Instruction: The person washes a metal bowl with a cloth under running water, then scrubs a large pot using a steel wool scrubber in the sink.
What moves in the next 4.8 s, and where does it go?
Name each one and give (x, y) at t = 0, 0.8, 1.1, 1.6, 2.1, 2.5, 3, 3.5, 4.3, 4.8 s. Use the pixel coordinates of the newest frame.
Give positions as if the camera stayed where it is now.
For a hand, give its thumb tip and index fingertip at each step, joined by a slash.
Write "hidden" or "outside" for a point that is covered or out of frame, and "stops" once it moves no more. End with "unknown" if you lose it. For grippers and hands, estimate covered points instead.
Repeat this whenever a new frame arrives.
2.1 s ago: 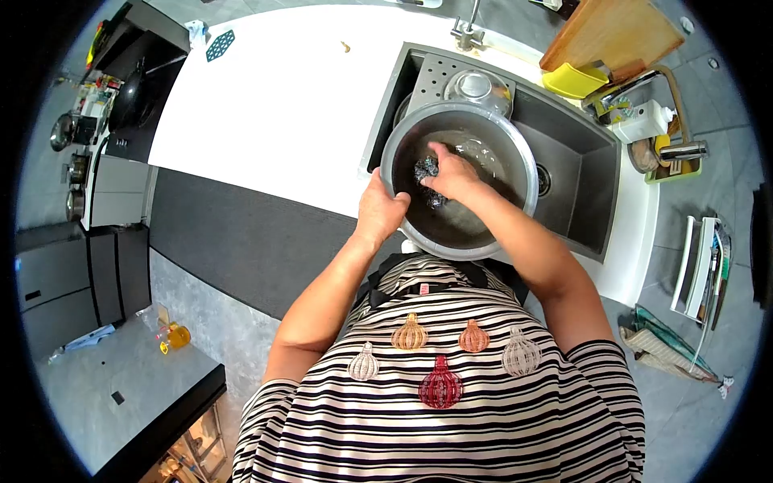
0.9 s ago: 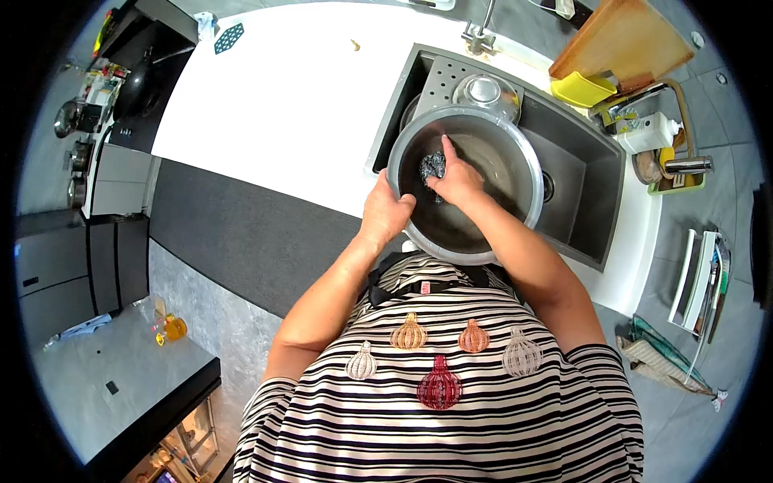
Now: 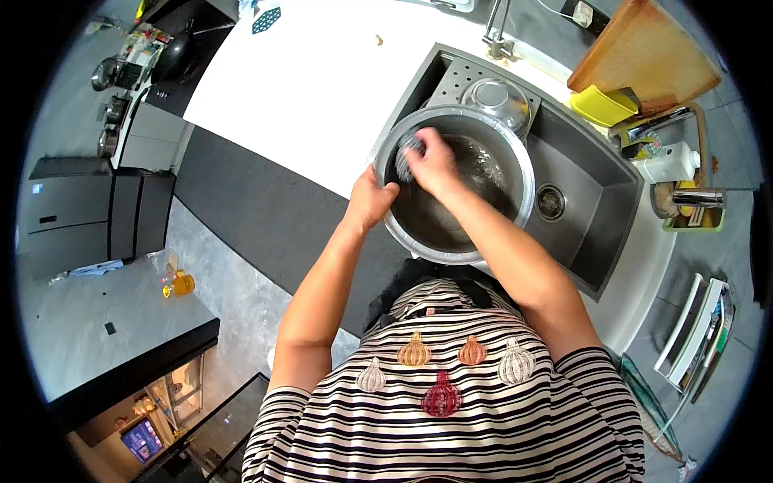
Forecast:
steel wool scrubber: (408, 156) (438, 151) (437, 151) (416, 175) (428, 154) (419, 181) (413, 161) (441, 141) (428, 155) (437, 169)
left hand: (393, 185)/(386, 166) (394, 201)/(395, 186) (395, 204)/(388, 185) (396, 191)/(404, 176) (395, 191)/(399, 179) stops
right hand: (407, 149)/(419, 136) (434, 152)/(447, 143) (435, 153)/(446, 142) (410, 186)/(423, 167) (420, 154)/(436, 149) (416, 195)/(425, 176) (406, 174)/(416, 155) (435, 139)/(453, 132) (427, 151)/(440, 146) (434, 177)/(448, 162)

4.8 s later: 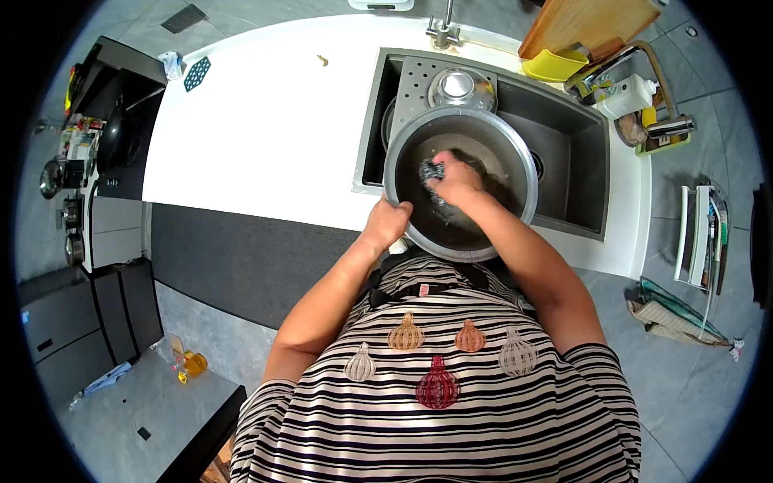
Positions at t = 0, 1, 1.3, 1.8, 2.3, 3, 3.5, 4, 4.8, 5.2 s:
steel wool scrubber: (431, 173) (419, 164) (430, 172) (439, 178) (416, 191) (446, 162) (437, 140) (440, 150) (420, 163) (420, 160)
left hand: (406, 205)/(399, 198) (405, 205)/(397, 194) (412, 204)/(404, 200) (404, 176)/(406, 167) (410, 196)/(404, 179) (411, 197)/(407, 188) stops
right hand: (432, 182)/(439, 163) (417, 163)/(422, 149) (434, 198)/(432, 170) (452, 193)/(442, 175) (415, 195)/(410, 180) (443, 165)/(456, 151) (436, 130)/(444, 125) (441, 140)/(449, 138) (419, 163)/(426, 149) (420, 156)/(427, 141)

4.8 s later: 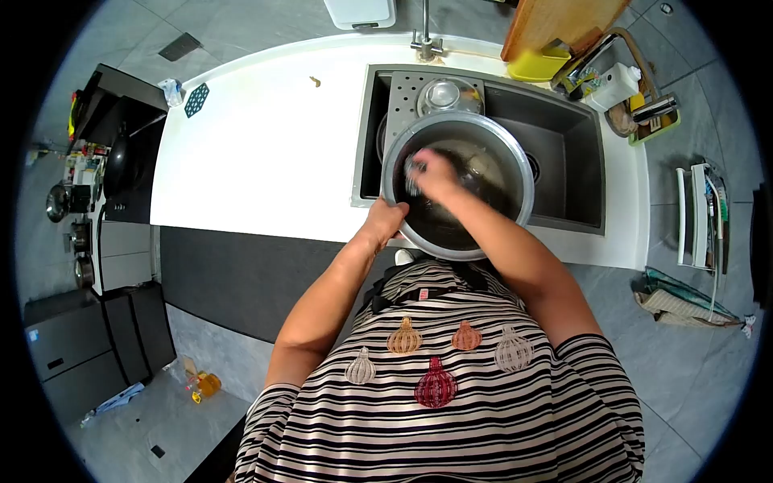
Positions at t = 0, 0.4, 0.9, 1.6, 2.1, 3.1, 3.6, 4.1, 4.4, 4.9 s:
steel wool scrubber: (413, 174) (413, 170) (410, 187) (447, 145) (418, 208) (430, 162) (423, 159) (441, 149) (415, 164) (422, 190)
right hand: (412, 173)/(418, 160) (412, 166)/(418, 151) (414, 198)/(413, 182) (443, 138)/(454, 135) (418, 218)/(414, 202) (430, 158)/(440, 151) (423, 156)/(429, 146) (444, 149)/(452, 142) (418, 161)/(422, 151) (420, 198)/(424, 181)

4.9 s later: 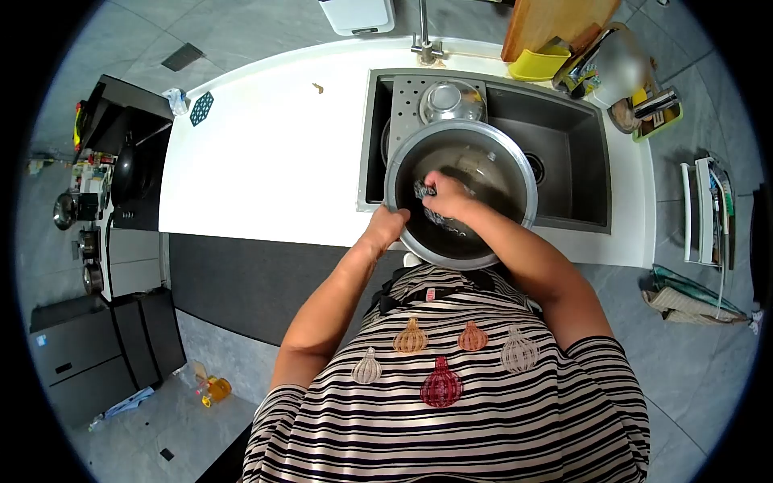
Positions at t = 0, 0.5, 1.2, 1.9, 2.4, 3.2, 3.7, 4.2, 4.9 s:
steel wool scrubber: (426, 193) (418, 178) (414, 178) (447, 162) (441, 186) (418, 163) (434, 186) (425, 171) (430, 166)
left hand: (405, 212)/(402, 209) (409, 212)/(407, 215) (408, 214)/(407, 215) (413, 220)/(412, 212) (424, 237)/(415, 223) (407, 210)/(405, 199) (415, 234)/(404, 213) (408, 225)/(408, 220) (409, 220)/(409, 218)
right hand: (424, 202)/(428, 185) (415, 171)/(421, 161) (412, 175)/(417, 160) (445, 159)/(455, 150) (439, 189)/(444, 174) (415, 166)/(424, 151) (439, 193)/(443, 176) (424, 167)/(432, 154) (427, 161)/(433, 158)

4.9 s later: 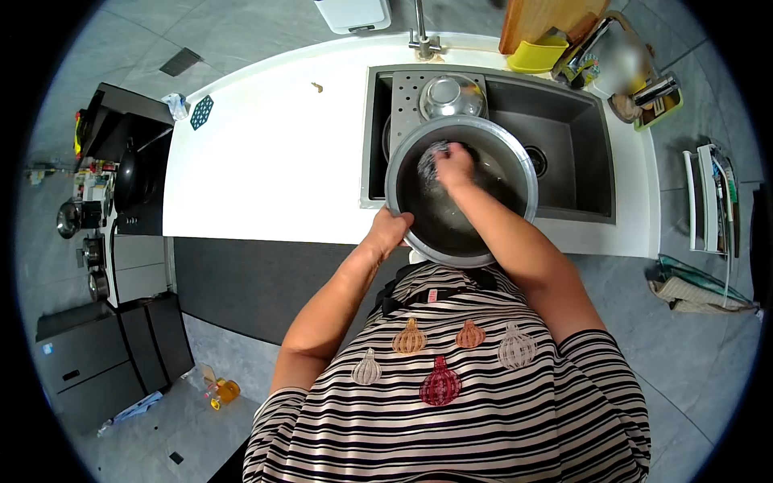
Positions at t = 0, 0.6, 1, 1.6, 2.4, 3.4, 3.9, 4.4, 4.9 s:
steel wool scrubber: (432, 161) (416, 181) (415, 182) (434, 164) (440, 191) (430, 165) (412, 176) (436, 191) (417, 203)
left hand: (412, 214)/(412, 212) (412, 217)/(411, 211) (413, 216)/(412, 215) (413, 215)/(412, 214) (410, 213)/(409, 210) (412, 213)/(410, 210) (413, 215)/(412, 210) (423, 231)/(420, 227) (408, 207)/(407, 199)
right hand: (429, 155)/(435, 152) (417, 173)/(422, 164) (414, 174)/(418, 166) (440, 163)/(450, 152) (442, 196)/(442, 180) (430, 167)/(434, 154) (418, 187)/(417, 171) (446, 204)/(440, 183) (425, 215)/(416, 197)

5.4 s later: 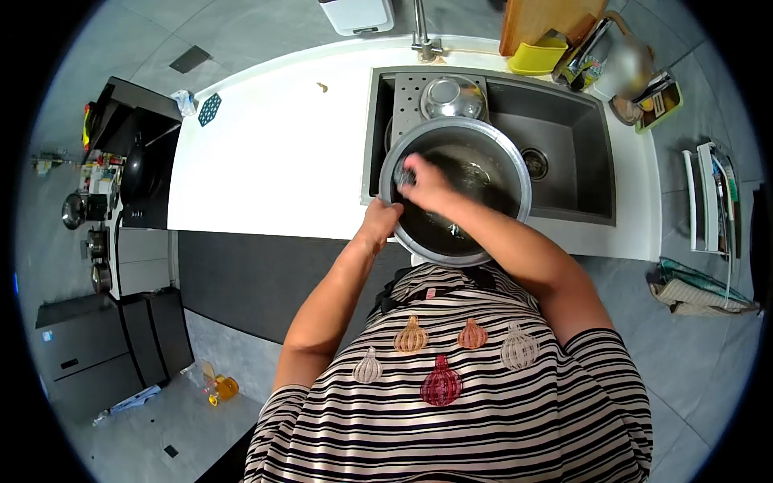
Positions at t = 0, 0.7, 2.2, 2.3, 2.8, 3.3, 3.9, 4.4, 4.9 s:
steel wool scrubber: (403, 176) (411, 174) (427, 153) (407, 175) (402, 173) (426, 188) (400, 173) (439, 142) (399, 177)
left hand: (403, 207)/(405, 206) (401, 211)/(402, 211) (402, 217)/(405, 217) (403, 216)/(406, 216) (402, 217)/(406, 217) (405, 210)/(397, 208) (396, 210)/(397, 190) (398, 210)/(398, 192) (398, 209)/(398, 198)
right hand: (401, 186)/(408, 166) (409, 174)/(412, 166) (422, 152)/(428, 145) (405, 176)/(411, 164) (402, 173)/(407, 160) (433, 197)/(429, 184) (401, 175)/(404, 163) (436, 136)/(444, 135) (402, 180)/(400, 170)

